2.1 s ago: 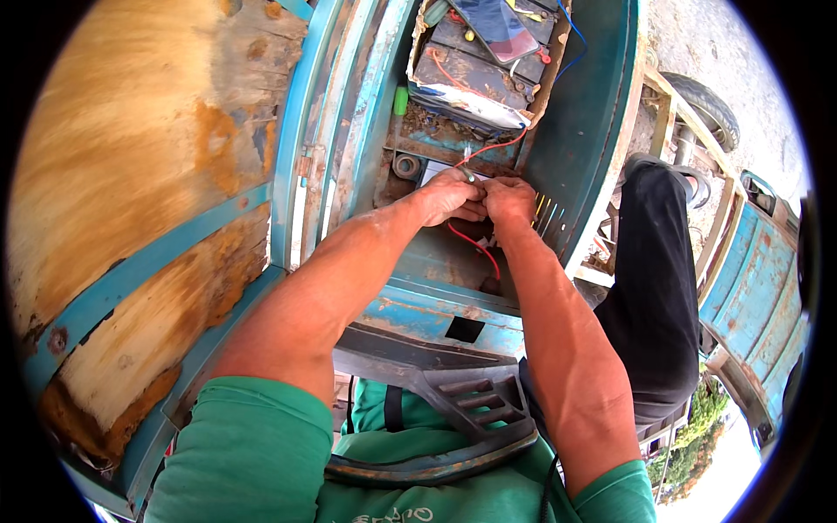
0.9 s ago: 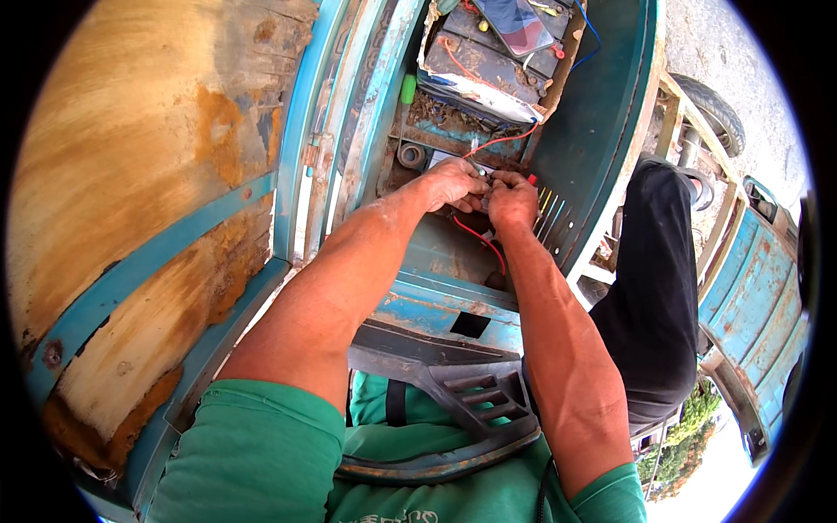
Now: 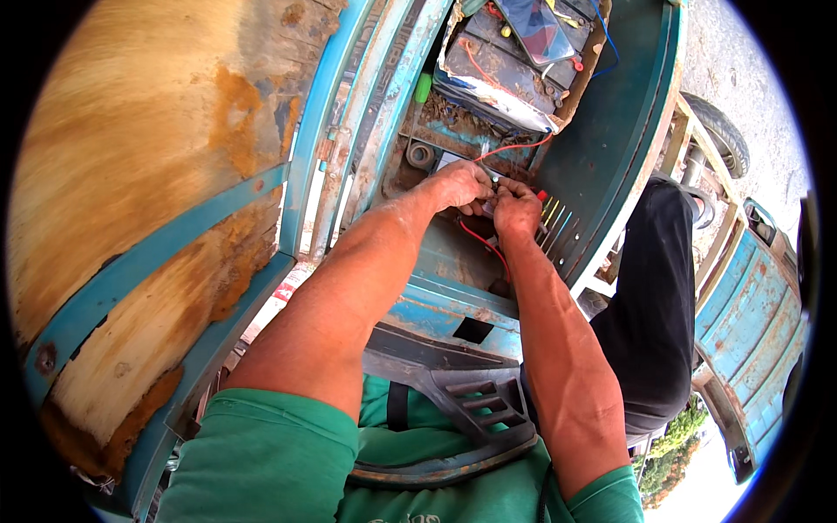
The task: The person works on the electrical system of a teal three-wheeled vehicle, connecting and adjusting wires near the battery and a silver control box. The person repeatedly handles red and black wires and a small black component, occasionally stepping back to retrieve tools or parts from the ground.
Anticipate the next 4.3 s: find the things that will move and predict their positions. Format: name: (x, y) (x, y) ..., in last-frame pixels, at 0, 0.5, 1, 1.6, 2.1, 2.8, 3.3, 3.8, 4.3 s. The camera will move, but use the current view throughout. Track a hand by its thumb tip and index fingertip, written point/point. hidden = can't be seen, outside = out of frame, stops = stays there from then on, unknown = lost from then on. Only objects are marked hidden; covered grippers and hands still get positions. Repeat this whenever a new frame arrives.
silver control box: (454, 163) (453, 163) (455, 164) (455, 163) (456, 163) (471, 173) (475, 175) (478, 173) hidden
left hand: (491, 193)/(489, 199) (490, 193)/(487, 200) (491, 188)/(491, 192) (490, 191)/(488, 196) (489, 188)/(488, 190) (489, 189)/(485, 191) (488, 189)/(485, 191) (488, 187)/(485, 191) (468, 180)/(471, 182)
right hand: (500, 188)/(497, 183) (501, 188)/(499, 182) (501, 188)/(498, 183) (501, 191)/(498, 185) (498, 190)/(497, 185) (498, 188)/(494, 181) (498, 189)/(495, 184) (497, 190)/(496, 184) (473, 181)/(470, 181)

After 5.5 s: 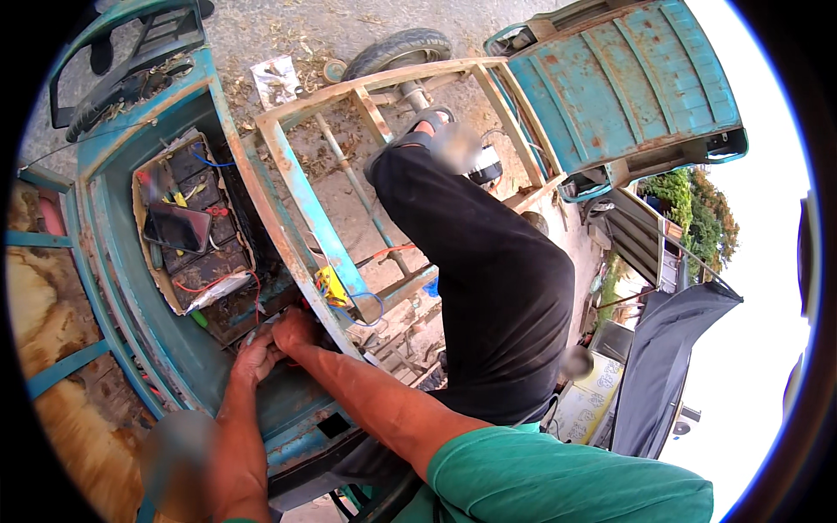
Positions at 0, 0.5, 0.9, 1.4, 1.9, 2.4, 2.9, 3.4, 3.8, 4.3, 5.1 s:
wire bundle with red and white connectors: hidden hidden (294, 326) (294, 326) (296, 325) (308, 305) (315, 315) stops
left hand: (274, 328)/(280, 324) (276, 326)/(283, 322) (284, 324)/(290, 326) (287, 325)/(292, 328) (291, 327)/(294, 328) (293, 333)/(296, 328) (287, 321)/(290, 324) (300, 323)/(301, 322) (301, 319)/(300, 318) (301, 321)/(298, 316) (304, 318)/(304, 312)
right hand: (279, 319)/(287, 314) (279, 319)/(288, 313) (290, 316)/(293, 314) (291, 320)/(293, 316) (295, 305)/(304, 305) (284, 341)/(289, 337) (357, 420)/(335, 419) (374, 431)/(350, 425) stops

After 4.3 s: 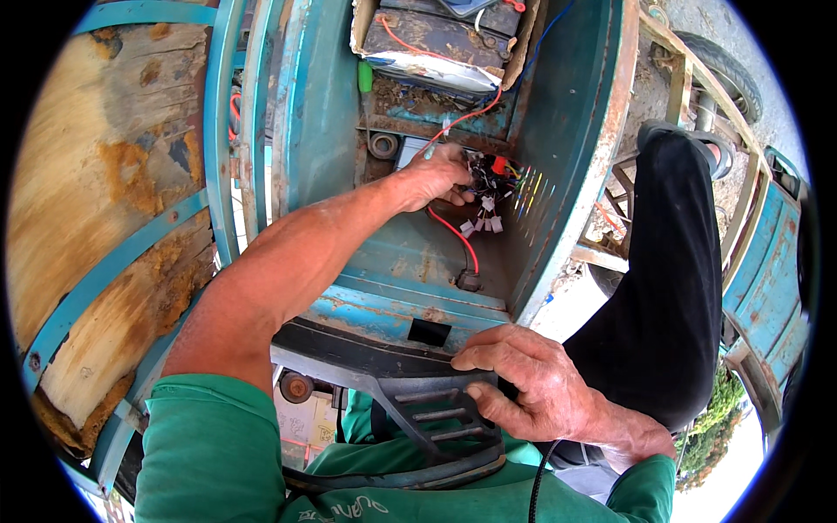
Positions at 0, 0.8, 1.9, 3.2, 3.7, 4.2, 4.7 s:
left hand: (473, 178)/(472, 169) (481, 179)/(482, 172) (468, 159)/(468, 166) (466, 160)/(467, 166) (473, 168)/(471, 166) stops

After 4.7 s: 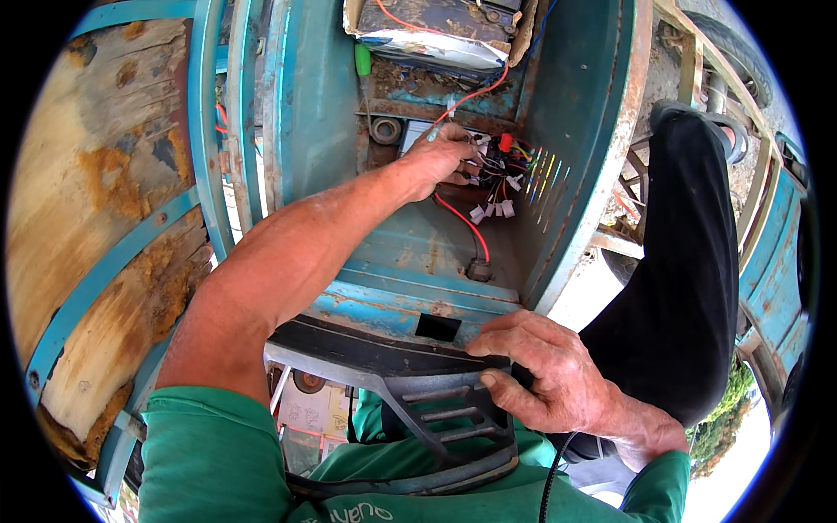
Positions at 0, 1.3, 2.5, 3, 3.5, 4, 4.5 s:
left hand: (477, 149)/(476, 146) (475, 155)/(477, 152) (483, 140)/(487, 142) (484, 149)/(485, 150) (485, 148)/(488, 148) (486, 155)/(487, 158) (486, 158)/(486, 161)
right hand: (492, 377)/(481, 348) (485, 140)/(489, 135) (504, 132)/(511, 133) (505, 134)/(510, 138) (502, 142)/(510, 143) (506, 143)/(511, 145) (495, 141)/(499, 143)

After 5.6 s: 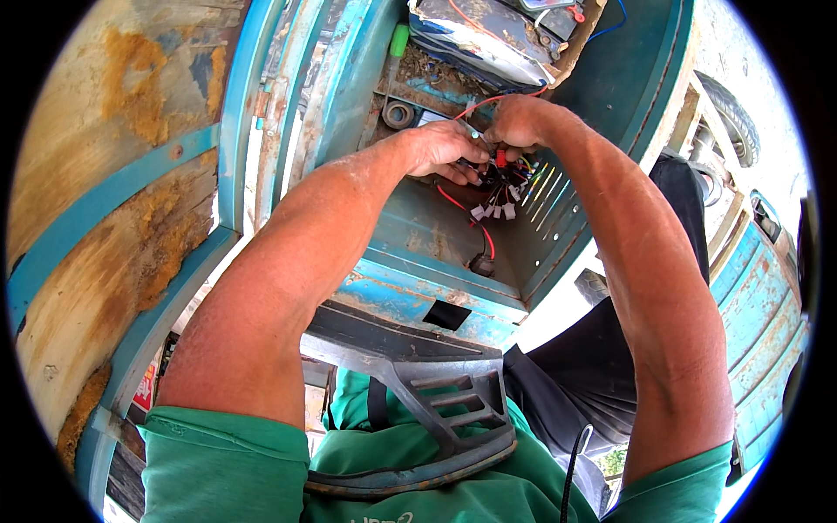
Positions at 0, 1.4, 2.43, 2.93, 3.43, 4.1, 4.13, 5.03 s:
left hand: (489, 159)/(488, 159) (487, 155)/(487, 158) (487, 156)/(486, 157) (484, 148)/(485, 146) (469, 146)/(472, 141) (473, 151)/(474, 144) (475, 152)/(475, 146) (483, 154)/(481, 151)
right hand: (487, 140)/(508, 149) (496, 145)/(502, 154) (502, 148)/(502, 152) (478, 141)/(481, 137) (454, 125)/(452, 117) (469, 143)/(458, 132) (477, 141)/(470, 136) (495, 140)/(495, 148)

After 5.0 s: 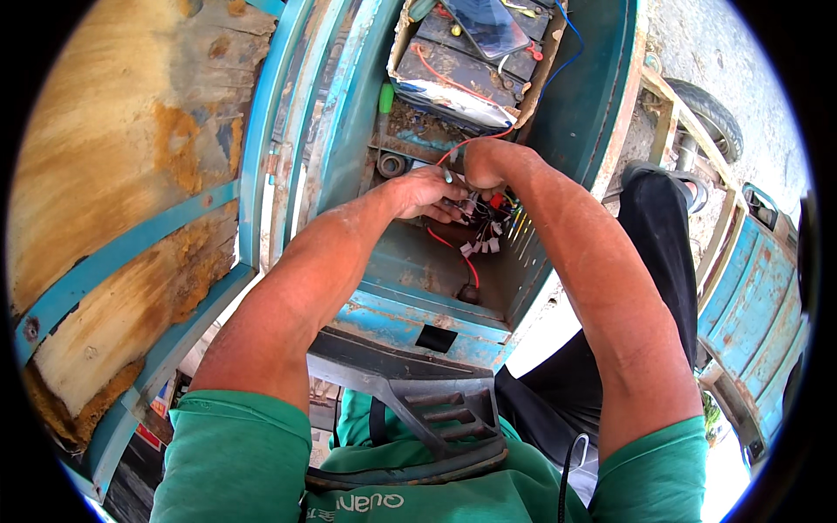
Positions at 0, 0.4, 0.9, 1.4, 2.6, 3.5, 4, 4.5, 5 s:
silver control box: (434, 178) (434, 178) (447, 187) (446, 192) (462, 197) stops
left hand: (467, 194)/(466, 192) (467, 195)/(466, 193) (466, 191)/(465, 192) (447, 195)/(440, 201) (443, 141)/(445, 130) (414, 156)/(413, 155) (448, 214)/(443, 203) (475, 237)/(494, 226) (465, 244)/(469, 242)
right hand: (476, 180)/(478, 188) (477, 184)/(478, 189) (518, 223)/(498, 196) (582, 305)/(579, 286) (601, 336)/(608, 307) (595, 340)/(600, 312) (593, 340)/(598, 314) (585, 339)/(588, 306) (579, 338)/(582, 308)

